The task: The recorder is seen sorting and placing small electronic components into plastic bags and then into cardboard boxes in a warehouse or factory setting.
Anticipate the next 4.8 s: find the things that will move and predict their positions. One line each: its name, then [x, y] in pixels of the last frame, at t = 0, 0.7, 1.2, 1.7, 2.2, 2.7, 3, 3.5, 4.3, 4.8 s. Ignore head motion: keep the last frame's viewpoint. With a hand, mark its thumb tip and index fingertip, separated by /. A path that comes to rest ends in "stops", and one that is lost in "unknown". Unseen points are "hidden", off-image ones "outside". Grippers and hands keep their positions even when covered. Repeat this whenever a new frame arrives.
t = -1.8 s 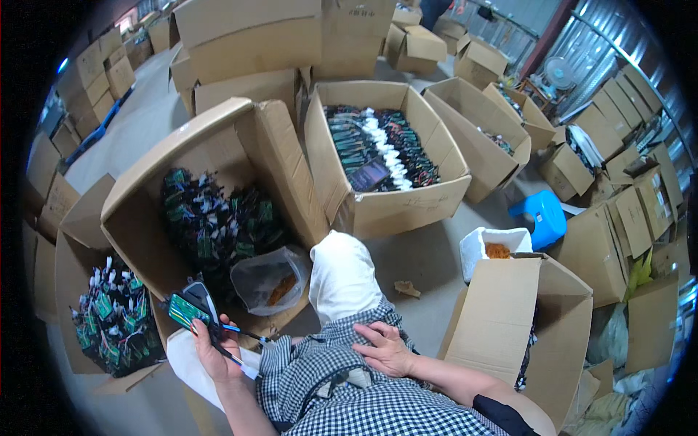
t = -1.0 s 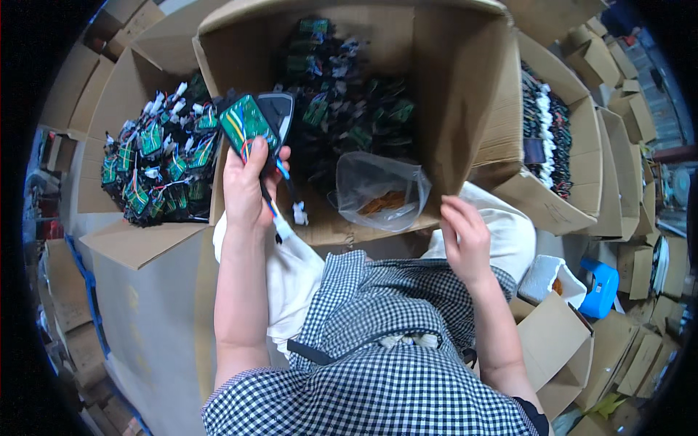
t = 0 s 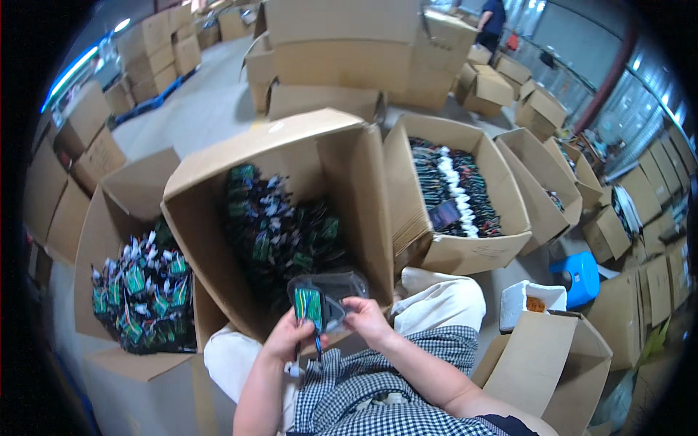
green circuit board module with wires: [313, 306] [310, 321] [344, 340] [315, 322] [260, 298] hidden hidden hidden hidden hidden
green circuit board module with wires: hidden hidden hidden hidden hidden hidden hidden hidden [304, 271] [288, 275]
yellow rubber band: hidden hidden [340, 318] [353, 322] [260, 297] hidden hidden hidden hidden hidden
left hand: [314, 323]/[316, 305] [316, 342]/[317, 323] [346, 352]/[344, 331] [311, 338]/[310, 323] [259, 318]/[248, 305] [256, 262]/[266, 262] [280, 270]/[285, 271] [278, 270]/[281, 269] [310, 291]/[299, 260] [266, 275]/[304, 272]
right hand: [337, 313]/[333, 307] [382, 371]/[369, 373] [355, 349]/[332, 296] [371, 324]/[352, 285] [374, 270]/[368, 265] [339, 256]/[338, 253] [322, 220]/[315, 207] [335, 218]/[330, 214] [309, 241]/[311, 256] [292, 261]/[288, 257]

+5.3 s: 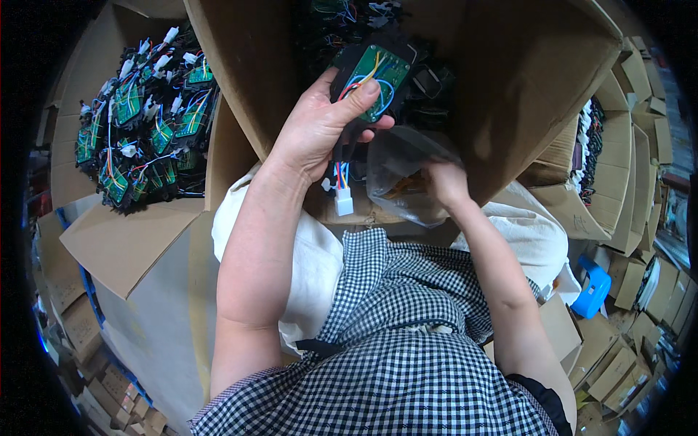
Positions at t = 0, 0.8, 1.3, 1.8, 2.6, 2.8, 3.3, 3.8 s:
green circuit board module with wires: [373, 81] [432, 144] [428, 142] [442, 200] hidden hidden hidden hidden
yellow rubber band: hidden hidden [460, 190] [449, 159] hidden hidden hidden hidden
left hand: [379, 84]/[367, 73] [428, 152]/[429, 137] [419, 155]/[423, 131] [421, 206]/[434, 189] [106, 161]/[165, 49] [109, 151]/[151, 79] [307, 66]/[370, 57] [321, 69]/[369, 54]
right hand: [429, 176]/[423, 169] [455, 154]/[456, 145] [473, 239]/[455, 223] [433, 116]/[426, 120] [482, 132]/[476, 125] [455, 103]/[454, 101] [432, 100]/[440, 87] [447, 113]/[451, 98]

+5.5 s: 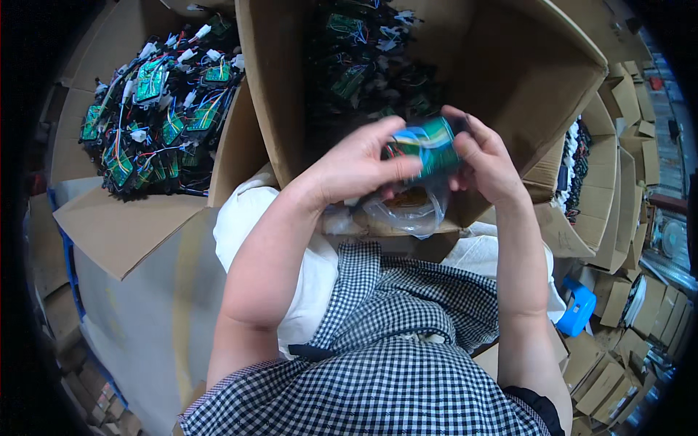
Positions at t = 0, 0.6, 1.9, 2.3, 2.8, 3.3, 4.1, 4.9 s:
green circuit board module with wires: [425, 148] [394, 92] [430, 124] [438, 137] [447, 154] [446, 142] [112, 112] hidden
yellow rubber band: hidden hidden hidden [454, 171] [489, 202] [463, 143] hidden hidden
left hand: [425, 170]/[419, 148] [398, 107]/[380, 95] [414, 130]/[415, 119] [420, 140]/[426, 128] [432, 163]/[430, 129] [434, 165]/[430, 138] [123, 164]/[196, 39] [366, 72]/[411, 49]
right hand: [457, 139]/[439, 125] [423, 191]/[423, 185] [428, 205]/[431, 190] [477, 157]/[472, 141] [540, 222]/[520, 154] [495, 138]/[472, 129] [476, 164]/[470, 157] [382, 143]/[372, 125]

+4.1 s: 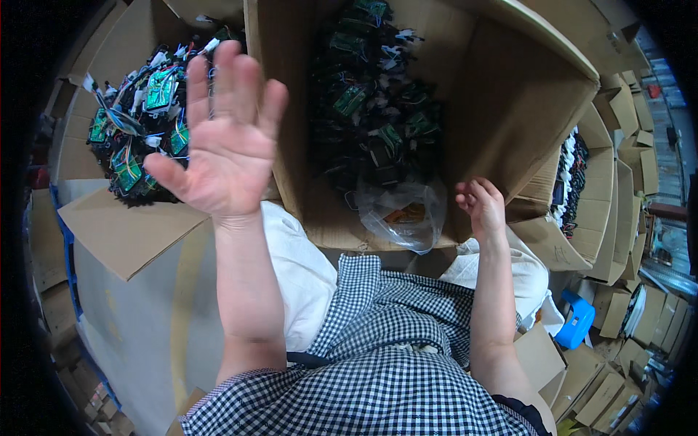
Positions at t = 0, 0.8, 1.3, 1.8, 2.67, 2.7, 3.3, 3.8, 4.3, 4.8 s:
green circuit board module with wires: hidden hidden hidden [411, 124] [431, 118] [432, 114] [426, 153] [417, 144] [366, 102] [392, 126]
left hand: [135, 172]/[206, 57] [362, 97]/[406, 72] [368, 100]/[397, 73] [335, 87]/[350, 77] [356, 90]/[364, 82] [367, 97]/[369, 85] [405, 136]/[418, 138] [422, 162]/[413, 152] [379, 111]/[371, 108] [397, 143]/[391, 132]
right hand: [472, 181]/[467, 174] [381, 161]/[372, 143] [391, 144]/[384, 127] [430, 143]/[425, 136] [440, 141]/[433, 125] [442, 143]/[436, 125] [441, 153]/[431, 137] [428, 143]/[451, 127] [398, 219]/[400, 215] [424, 211]/[426, 206]

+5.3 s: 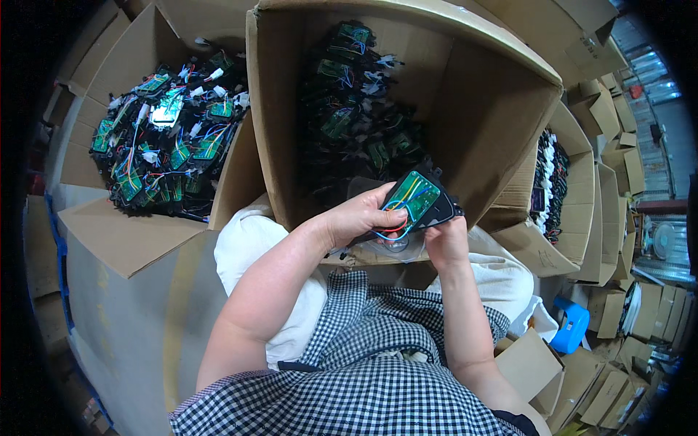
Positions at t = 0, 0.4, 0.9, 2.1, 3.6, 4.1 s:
green circuit board module with wires: [416, 202] [413, 184] [412, 232] [163, 111] [152, 117] [152, 117]
yellow rubber band: [416, 229] [428, 232] [413, 212] hidden hidden hidden
large open cardboard box: [393, 122] [393, 122] [393, 122] [393, 122] [380, 113] [377, 123]
left hand: [412, 209]/[414, 189] [405, 196]/[409, 172] [399, 239]/[403, 223] [131, 169]/[204, 77] [386, 222]/[380, 204] [374, 212]/[364, 194]
right hand: [430, 211]/[432, 199] [458, 259]/[438, 241] [407, 194]/[407, 184] [452, 207]/[447, 199] [406, 160]/[397, 144] [412, 193]/[411, 171]

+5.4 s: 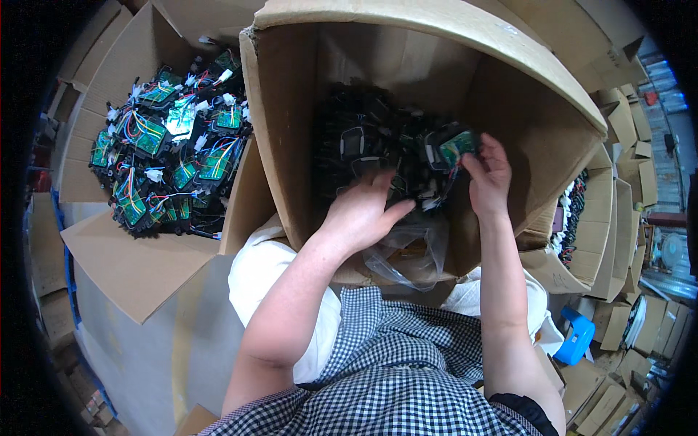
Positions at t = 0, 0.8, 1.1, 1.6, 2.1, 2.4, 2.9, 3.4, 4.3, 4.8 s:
green circuit board module with wires: [452, 148] [371, 137] [387, 151] [395, 182] [409, 272] [409, 292] [413, 303] [409, 324] hidden hidden
yellow rubber band: hidden hidden hidden [427, 251] [437, 274] [445, 293] [462, 339] [422, 311] hidden hidden
left hand: [408, 211]/[389, 176] [378, 147]/[376, 135] [399, 161]/[385, 150] [405, 195]/[393, 179] [409, 295]/[407, 269] [402, 308]/[409, 284] [413, 320]/[411, 293] [407, 352]/[408, 318] [202, 212]/[211, 183] unknown
right hand: [458, 160]/[467, 138] [423, 239]/[420, 230] [415, 253]/[412, 247] [429, 247]/[428, 240] [431, 271]/[428, 262] [440, 292]/[438, 282] [517, 346]/[504, 306] [475, 297]/[454, 253] [455, 285]/[452, 273] [461, 304]/[458, 290]

